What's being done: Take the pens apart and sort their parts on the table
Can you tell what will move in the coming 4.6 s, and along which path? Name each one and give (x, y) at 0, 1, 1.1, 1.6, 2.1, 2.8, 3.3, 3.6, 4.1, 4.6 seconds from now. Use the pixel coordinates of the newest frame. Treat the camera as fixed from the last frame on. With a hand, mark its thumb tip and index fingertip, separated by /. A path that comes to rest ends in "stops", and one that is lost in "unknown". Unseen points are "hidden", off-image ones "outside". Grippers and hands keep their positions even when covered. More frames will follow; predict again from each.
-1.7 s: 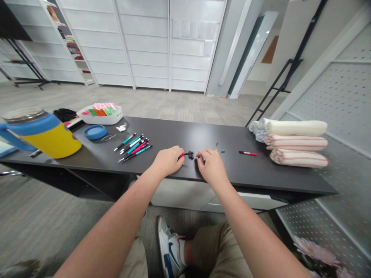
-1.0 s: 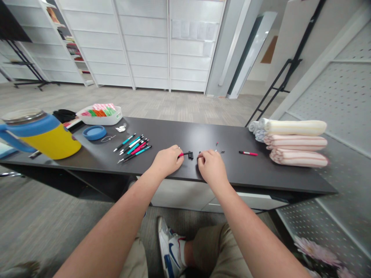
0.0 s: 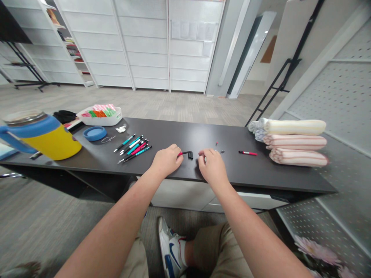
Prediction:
red pen barrel: (180, 154) (189, 159) (189, 159) (187, 156) (188, 157) (188, 158) (189, 157) (189, 157) (188, 159) hidden
left hand: (180, 155)/(179, 156) (190, 163)/(184, 162) (191, 163)/(184, 163) (189, 160)/(183, 159) (189, 160)/(183, 160) (189, 161)/(184, 159) (190, 161)/(185, 160) (189, 160)/(184, 160) (189, 160)/(184, 158) (183, 153)/(183, 153)
right hand: (202, 156)/(198, 156) (194, 157)/(198, 166) (195, 157)/(198, 166) (194, 159)/(194, 153) (194, 159)/(190, 156) (192, 160)/(190, 159) (193, 160)/(191, 159) (193, 159)/(190, 158) (193, 160)/(192, 159) (203, 152)/(201, 152)

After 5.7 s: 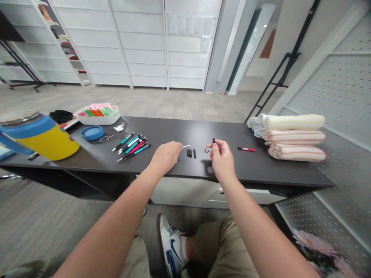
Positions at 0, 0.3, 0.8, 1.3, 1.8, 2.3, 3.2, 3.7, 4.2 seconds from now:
black pen front tube: (214, 141) (207, 144) (200, 149) (194, 153) (195, 154) hidden hidden hidden hidden
right hand: (214, 144)/(213, 143) (208, 146)/(207, 147) (200, 150)/(201, 150) (203, 155)/(194, 151) (203, 155)/(195, 150) (202, 155)/(193, 151) (204, 155)/(195, 151) (206, 156)/(197, 152) (204, 157)/(196, 155)

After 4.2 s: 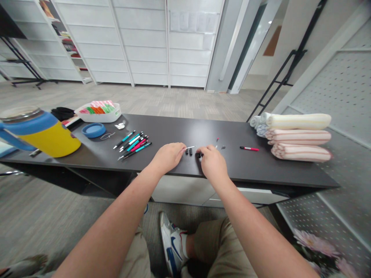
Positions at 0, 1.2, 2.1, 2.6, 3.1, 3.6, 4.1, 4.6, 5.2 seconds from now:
right hand: (206, 155)/(197, 153) (205, 155)/(194, 152) (219, 153)/(215, 149) (213, 153)/(211, 152) (207, 150)/(211, 150) (206, 149)/(209, 146) (196, 156)/(199, 150) (197, 156)/(199, 151) (197, 155)/(197, 156)

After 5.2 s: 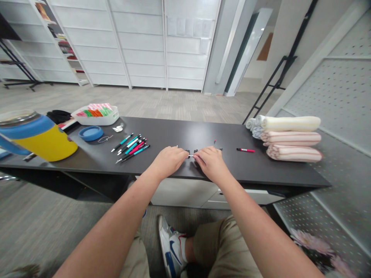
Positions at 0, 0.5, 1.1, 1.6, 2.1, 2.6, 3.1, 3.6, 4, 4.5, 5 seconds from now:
red pen barrel: hidden hidden hidden hidden hidden (170, 151) (174, 154) (179, 156) (178, 155) (179, 153) (173, 147)
white pen refill: (191, 156) (190, 148) (177, 154) stops
left hand: (186, 158)/(187, 158) (167, 147)/(169, 146) (169, 150)/(170, 149) (170, 151)/(171, 151) (173, 153)/(174, 154) (173, 153)/(175, 139) (180, 161)/(186, 153) (177, 159)/(176, 153) (176, 155)/(173, 150) (179, 150)/(177, 146) (171, 142)/(169, 140)
right hand: (195, 157)/(195, 158) (199, 153)/(198, 156) (183, 161)/(185, 162) (182, 162)/(182, 163) (181, 163)/(179, 161) (182, 161)/(179, 158) (182, 160)/(184, 161) (182, 159)/(183, 160) (181, 160)/(183, 161) stops

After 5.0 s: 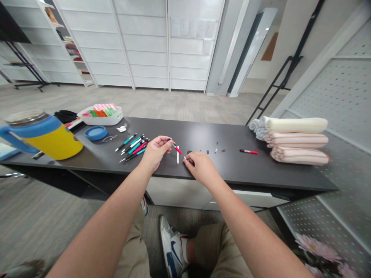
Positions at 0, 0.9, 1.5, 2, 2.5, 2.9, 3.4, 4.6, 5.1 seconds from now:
red pen barrel: (176, 148) (163, 140) (157, 141) (168, 141) (179, 152) (181, 151) hidden (169, 149) (170, 146)
small white pen clicker part: (185, 158) (186, 156) (186, 156) (186, 154) (188, 154) (201, 153) (217, 152) stops
left hand: (174, 142)/(171, 140) (162, 135)/(160, 136) (156, 134)/(155, 135) (177, 139)/(176, 140) (188, 155)/(186, 158) (189, 155)/(188, 157) (181, 140)/(181, 147) (171, 139)/(172, 141) (167, 136)/(168, 139)
right hand: (185, 161)/(187, 163) (185, 159)/(186, 162) (186, 159)/(187, 163) (187, 158)/(188, 161) (187, 158)/(188, 160) (189, 158)/(189, 159) (217, 154)/(218, 156) stops

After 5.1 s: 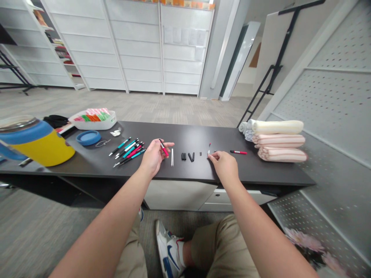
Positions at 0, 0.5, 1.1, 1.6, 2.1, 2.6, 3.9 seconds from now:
red pen barrel: (164, 149) (197, 166) (238, 158) (237, 157) (235, 157) (234, 158) (241, 156)
teal pen: (136, 155) (136, 155) (136, 155) (142, 151) (144, 150) (149, 150) (177, 161)
left hand: (161, 139)/(162, 142) (197, 155)/(198, 156) (178, 159)/(178, 160) (141, 152)/(139, 152) (142, 153)/(141, 153) (147, 153)/(147, 153) (169, 162)/(172, 160)
right hand: (210, 155)/(212, 159) (200, 162)/(197, 174) (241, 160)/(242, 161) (240, 159)/(241, 159) (240, 159)/(240, 159) (239, 160)/(240, 160) (182, 165)/(180, 164)

